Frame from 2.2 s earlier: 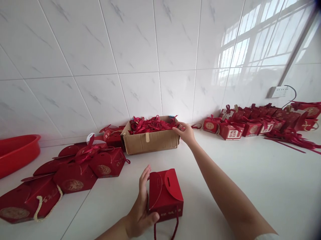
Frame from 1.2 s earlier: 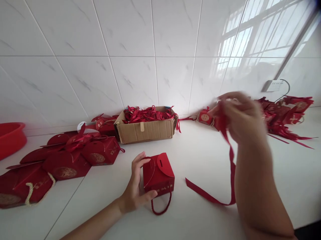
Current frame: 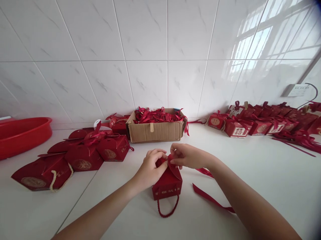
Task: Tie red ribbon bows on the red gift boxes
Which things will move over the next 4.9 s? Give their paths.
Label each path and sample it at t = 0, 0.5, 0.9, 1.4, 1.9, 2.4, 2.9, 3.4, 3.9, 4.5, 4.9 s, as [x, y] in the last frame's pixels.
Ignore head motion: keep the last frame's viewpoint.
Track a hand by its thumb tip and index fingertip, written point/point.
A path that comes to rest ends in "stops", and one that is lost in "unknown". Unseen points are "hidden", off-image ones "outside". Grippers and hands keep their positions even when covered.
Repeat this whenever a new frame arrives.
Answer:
square red gift box with red cord handle: [167, 181] [166, 180] [167, 179] [170, 175] [172, 176] stops
red satin ribbon: [210, 196] [200, 178] [184, 153] [198, 170] [190, 178] [188, 178] [155, 162] [174, 159] [169, 162] [173, 158] [174, 156]
left hand: [168, 161]/[170, 164] [160, 151]/[162, 151] [164, 179]/[156, 181] [156, 162]/[159, 155] [158, 163]/[160, 156] [159, 161]/[161, 157] [120, 156]/[122, 159] [165, 164]/[160, 168] [152, 162]/[147, 164] [152, 159]/[155, 146] [150, 136]/[153, 144]
right hand: [174, 162]/[176, 159] [167, 153]/[164, 157] [205, 122]/[203, 126] [216, 128]/[216, 133] [169, 158]/[172, 164] [165, 159]/[168, 165] [184, 155]/[178, 152] [189, 162]/[188, 163] [200, 162]/[196, 160] [189, 157]/[184, 143] [192, 126]/[189, 128]

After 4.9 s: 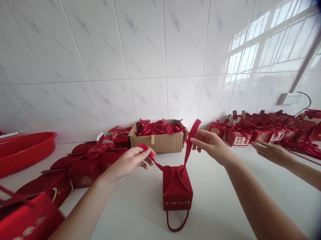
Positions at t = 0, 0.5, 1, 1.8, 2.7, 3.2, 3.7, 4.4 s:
square red gift box with red cord handle: [177, 189] [177, 189] [176, 192] [181, 191] [169, 198] [169, 198] [169, 198] [169, 203]
red satin ribbon: [176, 169] [173, 170] [171, 171] [175, 170] [171, 140] [170, 153] [171, 153] [169, 185]
left hand: [152, 149]/[155, 156] [155, 137]/[146, 152] [157, 136]/[157, 143] [157, 135]/[155, 146] [170, 142]/[170, 153] [167, 144]/[166, 157] [169, 141]/[177, 155] [122, 204]/[120, 201]
right hand: [191, 139]/[189, 140] [198, 136]/[199, 144] [202, 133]/[203, 141] [209, 129]/[205, 133] [174, 145]/[169, 149] [177, 151]/[165, 152] [180, 148]/[169, 150] [238, 207]/[235, 200]

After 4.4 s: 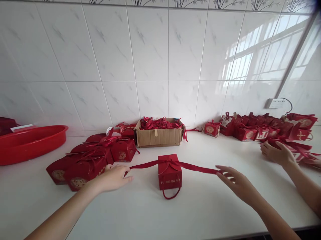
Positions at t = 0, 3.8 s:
left hand: [134, 175]/[131, 176] [165, 212]/[169, 204]

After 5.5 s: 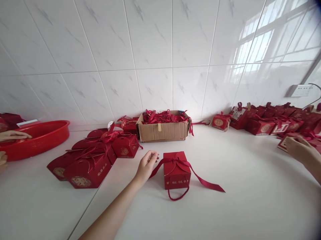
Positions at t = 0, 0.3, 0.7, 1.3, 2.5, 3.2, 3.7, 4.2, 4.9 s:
square red gift box with red cord handle: [177, 171] [177, 171] [177, 171] [177, 174] [177, 176] [177, 176] [177, 177] [179, 176] [173, 182]
red satin ribbon: [176, 161] [176, 160] [176, 161] [177, 163] [176, 158] [179, 153] [175, 157] [174, 158] [175, 161]
left hand: [158, 153]/[159, 158] [168, 158]/[164, 164] [169, 158]/[161, 167] [170, 163]/[160, 165] [168, 159]/[162, 168] [174, 145]/[174, 142] [174, 160]/[170, 158] [169, 159]/[172, 160] [171, 162]/[174, 162]
right hand: [283, 182]/[284, 184] [195, 165]/[193, 167] [188, 163]/[196, 171] [194, 162]/[199, 171] [180, 155]/[180, 158] [174, 157]/[176, 166] [177, 156]/[178, 154] [177, 160]/[176, 167] [179, 159]/[176, 164]

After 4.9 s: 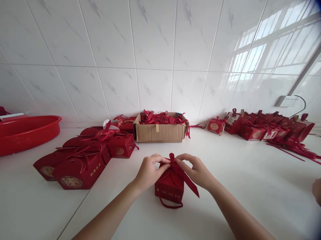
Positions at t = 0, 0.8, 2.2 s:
red satin ribbon: [173, 163] [178, 169] [175, 175]
left hand: [169, 164]/[172, 163] [170, 168]/[175, 167] [171, 164]/[165, 170]
right hand: [177, 161]/[173, 166] [177, 161]/[177, 164] [184, 169]/[174, 172]

